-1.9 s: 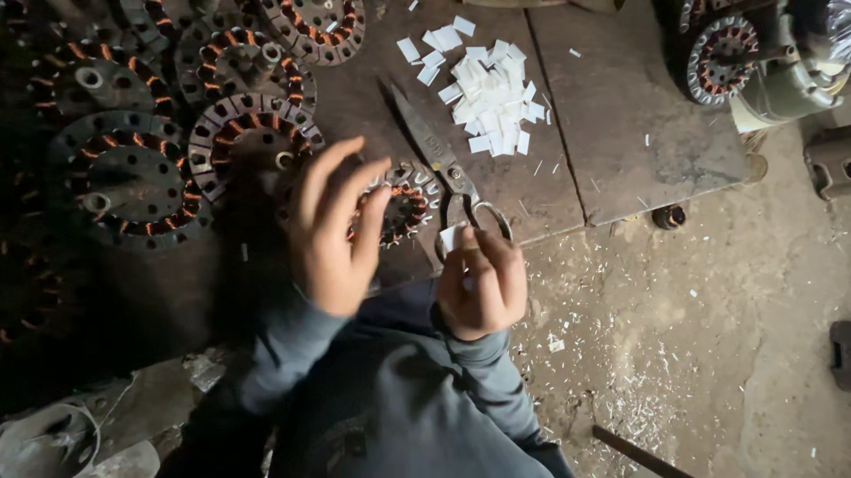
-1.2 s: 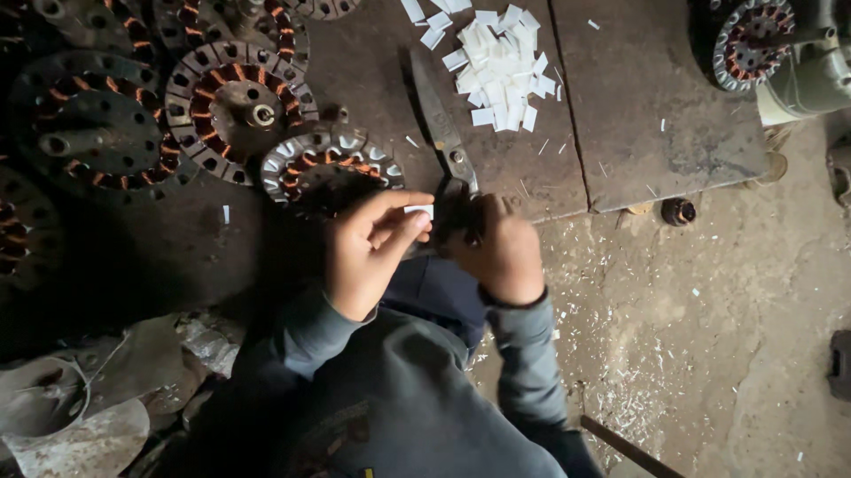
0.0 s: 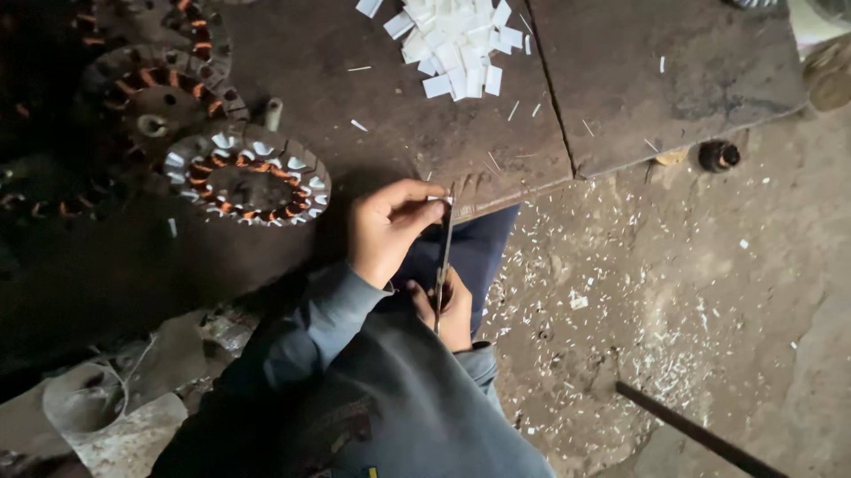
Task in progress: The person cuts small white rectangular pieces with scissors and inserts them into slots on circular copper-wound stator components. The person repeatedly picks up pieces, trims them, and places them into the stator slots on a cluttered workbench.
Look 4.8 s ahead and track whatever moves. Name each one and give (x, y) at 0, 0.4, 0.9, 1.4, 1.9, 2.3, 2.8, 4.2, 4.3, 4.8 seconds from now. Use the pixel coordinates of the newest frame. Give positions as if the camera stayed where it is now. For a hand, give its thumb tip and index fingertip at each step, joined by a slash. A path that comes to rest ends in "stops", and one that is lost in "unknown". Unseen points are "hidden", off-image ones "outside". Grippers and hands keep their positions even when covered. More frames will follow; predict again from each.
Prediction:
large metal scissors: (443, 266) (447, 263) (451, 263) (453, 261) (449, 264) (470, 186) (440, 138) stops
copper-wound stator with many white inserts: (247, 179) (247, 179) (247, 179) (247, 179) (247, 179) (247, 179) (247, 179) (348, 160) (360, 168) (349, 218)
small white rectangular piece: (441, 200) (453, 204) (456, 207) (460, 214) (461, 207) (437, 239) (430, 237) (383, 150) (381, 157) (368, 192)
left hand: (440, 206)/(443, 193) (451, 210)/(454, 201) (447, 210)/(451, 199) (449, 220)/(450, 210) (452, 216)/(452, 207) (422, 244)/(424, 227) (414, 248)/(415, 238) (324, 166)/(302, 113) (325, 190)/(304, 146) (319, 250)/(304, 214)
right hand: (412, 283)/(426, 281) (426, 292)/(426, 285) (419, 285)/(428, 278) (425, 281)/(430, 267) (427, 282)/(434, 275) (482, 267)/(503, 228) (450, 252)/(447, 240) (389, 161)/(402, 162) (382, 172)/(397, 170) (367, 237)/(374, 217)

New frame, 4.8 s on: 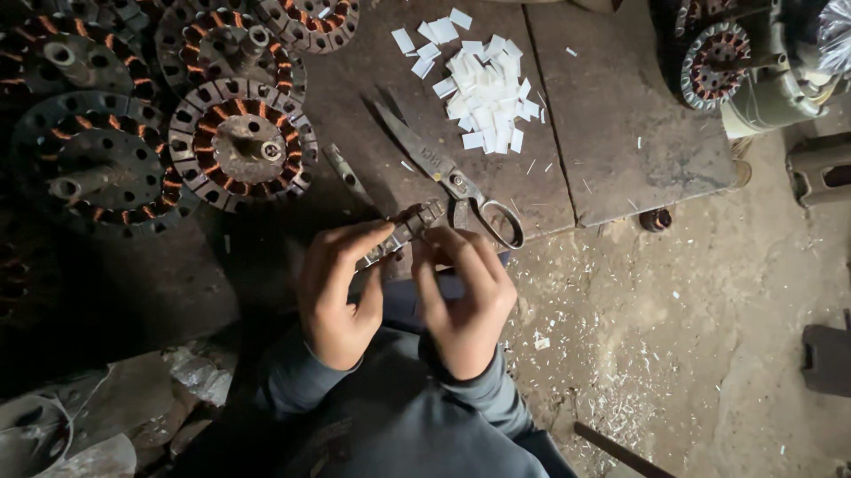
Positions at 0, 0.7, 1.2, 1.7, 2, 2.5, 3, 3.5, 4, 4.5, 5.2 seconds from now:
copper-wound stator with many white inserts: (399, 235) (396, 246) (398, 262) (406, 261) (411, 270) (504, 253) (695, 165) (724, 135) (739, 112) stops
small white rectangular piece: (424, 213) (409, 254) hidden hidden hidden hidden hidden hidden hidden hidden hidden
left hand: (377, 260)/(381, 224) (400, 260)/(382, 228) (396, 280)/(386, 255) (404, 283)/(407, 253) (408, 298)/(433, 266) (471, 305)/(481, 286) (407, 250)/(404, 221) (401, 239)/(400, 212) (373, 242)/(372, 220) (261, 207)/(233, 195) (193, 237)/(203, 241)
right hand: (425, 249)/(434, 232) (422, 256)/(431, 225) (421, 271)/(437, 251) (427, 284)/(444, 254) (409, 234)/(415, 221) (525, 239)/(525, 242) (725, 164)/(721, 174) (760, 125)/(761, 130) (645, 168)/(642, 162) (627, 152)/(641, 155) (607, 159)/(613, 157)

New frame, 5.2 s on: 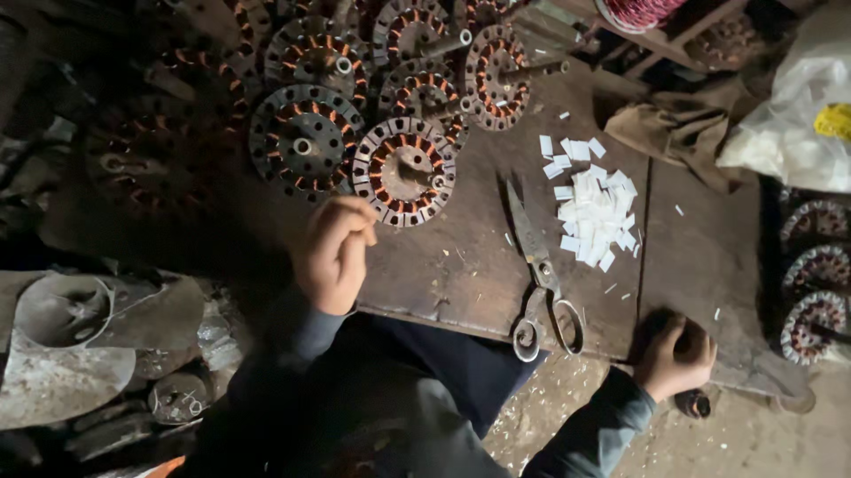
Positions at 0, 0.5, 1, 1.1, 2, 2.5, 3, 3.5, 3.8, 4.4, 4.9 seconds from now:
large metal scissors: (544, 271) (544, 271) (544, 271) (544, 271) (544, 271) (537, 256) (541, 281) (535, 376) (564, 412) (565, 400) (590, 439)
copper-wound stator with few white inserts: (497, 77) (497, 77) (530, 77) (559, 85) (468, 267) (460, 257) (484, 251) stops
small white rectangular piece: hidden hidden hidden hidden hidden hidden hidden hidden hidden (605, 364) (642, 418)
left hand: (358, 220)/(367, 225) (353, 256)/(333, 258) (376, 247)/(361, 236) (385, 239)/(370, 229) (456, 254)/(460, 235) (447, 250)/(448, 232) (443, 259)/(432, 234) (574, 265)/(585, 259) (571, 232)/(583, 216) (598, 365)/(610, 357) (636, 415)/(642, 408)
right hand: (678, 317)/(683, 318) (674, 298)/(672, 287) (584, 70)/(573, 64) (633, 60)/(607, 70) (537, 223)/(511, 237) (529, 310)/(549, 287) (522, 340)/(548, 328) (494, 394)/(493, 400) (544, 434)/(515, 421) (523, 417)/(533, 402) (535, 436)/(558, 438)

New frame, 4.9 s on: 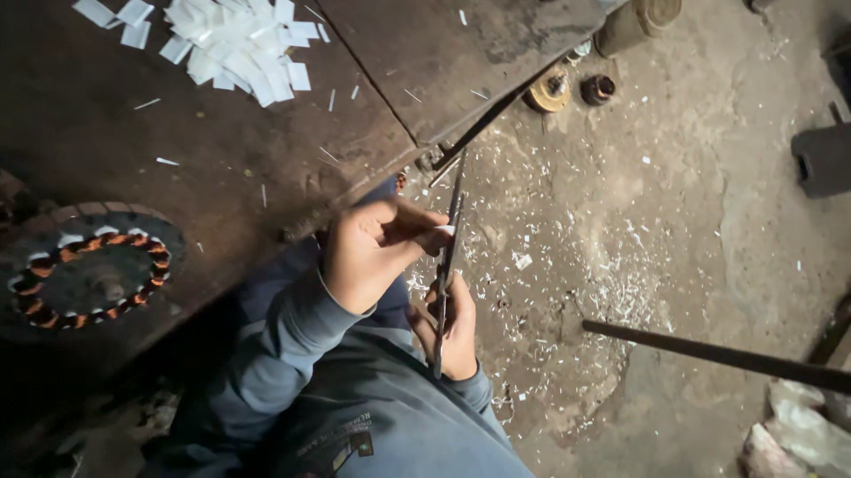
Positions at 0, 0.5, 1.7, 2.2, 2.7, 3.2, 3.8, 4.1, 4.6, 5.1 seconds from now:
large metal scissors: (444, 272) (462, 292) (116, 178) stops
copper-wound stator with few white inserts: (88, 270) (88, 270) (88, 270) (88, 270) (88, 270) (112, 255) (112, 275) (124, 274) (126, 274) (142, 267)
small white rectangular piece: (445, 231) (468, 250) (185, 299) (185, 300) (141, 315) hidden hidden hidden hidden hidden
left hand: (437, 236)/(440, 221) (455, 257)/(464, 242) (165, 316)/(152, 309) (193, 317)/(179, 322) (137, 329)/(126, 325) (84, 280)/(62, 258) (90, 284)/(73, 260) (96, 283)/(81, 262) (111, 286)/(102, 265) (112, 286)/(100, 262)
right hand: (407, 307)/(429, 288) (439, 334)/(446, 329) (221, 306)/(203, 290) (206, 296)/(197, 287) (162, 321)/(137, 311) (152, 266)/(144, 243) (139, 257)/(147, 249) (142, 265)/(143, 253) (132, 270)/(118, 260) (161, 279)/(146, 263)

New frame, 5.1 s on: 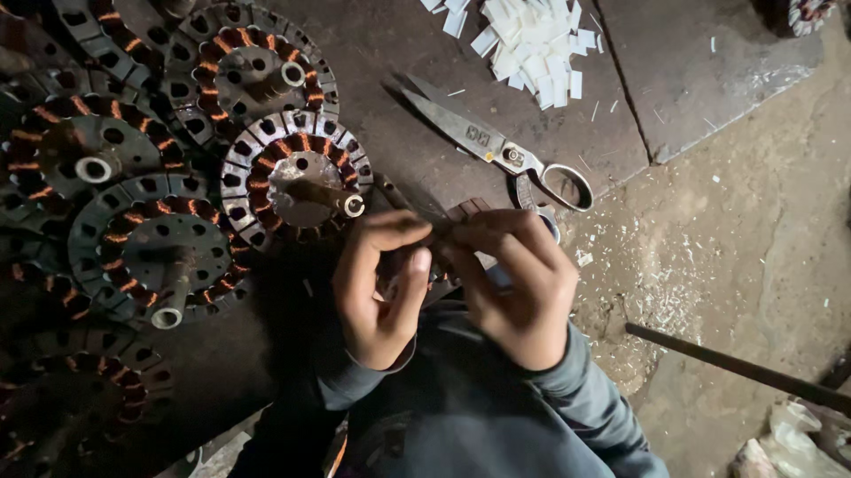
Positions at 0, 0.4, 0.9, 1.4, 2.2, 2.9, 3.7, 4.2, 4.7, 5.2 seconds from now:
large metal scissors: (515, 157) (515, 157) (515, 157) (514, 146) (582, 221) (533, 253) (499, 269) (497, 260) (505, 254) (537, 155)
copper-wound stator with few white inserts: (448, 236) (416, 238) (411, 229) (435, 234) (472, 250) stops
small white rectangular piece: hidden hidden hidden hidden hidden (592, 159) (556, 201) (556, 194) (557, 201) (567, 255)
left hand: (424, 251)/(420, 224) (427, 242)/(405, 217) (418, 236)/(399, 214) (437, 210)/(422, 192) (596, 92)/(612, 59) (585, 165)/(588, 157) (550, 209)/(550, 197) (552, 203)/(552, 194) (556, 208)/(553, 199) (559, 261)/(562, 244)
right hand: (456, 251)/(463, 235) (443, 241)/(444, 206) (434, 229)/(439, 203) (518, 214)/(535, 170) (574, 271)/(586, 238) (522, 312)/(506, 273) (476, 290)/(475, 279) (470, 284)/(474, 283) (487, 283)/(488, 266) (567, 233)/(575, 204)

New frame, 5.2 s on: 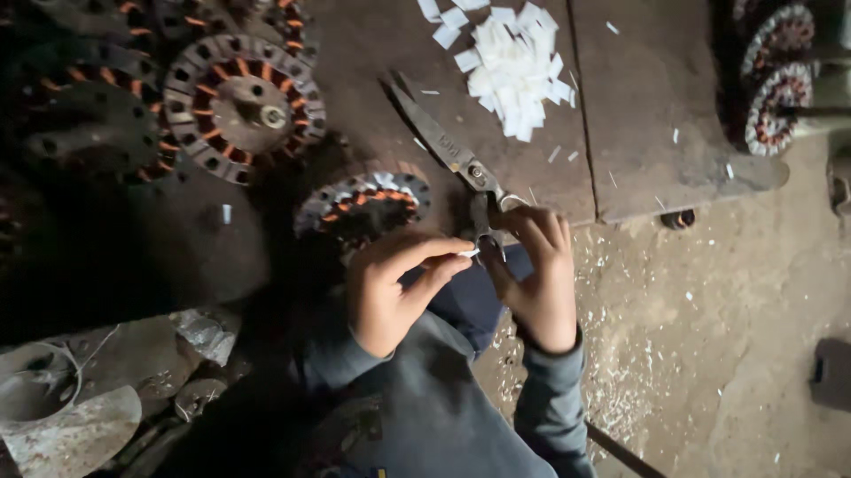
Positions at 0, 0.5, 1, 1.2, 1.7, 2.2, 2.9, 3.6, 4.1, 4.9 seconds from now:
large metal scissors: (476, 173) (475, 157) (475, 157) (475, 157) (475, 157) (475, 157) (475, 157) (478, 167) (482, 210) (499, 280)
copper-wound stator with few white inserts: (364, 208) (364, 208) (364, 208) (364, 208) (356, 169) (362, 172) (358, 184) (370, 211) (332, 176) (332, 176)
small white rectangular piece: (467, 252) (448, 251) (402, 257) (366, 260) hidden hidden hidden hidden hidden hidden
left hand: (458, 257)/(463, 241) (438, 255)/(436, 254) (397, 262)/(371, 266) (365, 258)/(348, 256) (343, 197)/(340, 161) (354, 197)/(351, 161) (364, 186)/(343, 155) (362, 191)/(348, 173) (470, 198)/(481, 175) (489, 222)/(510, 207)
right hand: (491, 252)/(500, 223) (467, 253)/(463, 243) (412, 277)/(412, 255) (375, 277)/(369, 249) (381, 188)/(381, 174) (386, 191)/(407, 162) (390, 185)/(405, 158) (490, 225)/(500, 192) (468, 275)/(494, 249) (490, 323)/(464, 306)

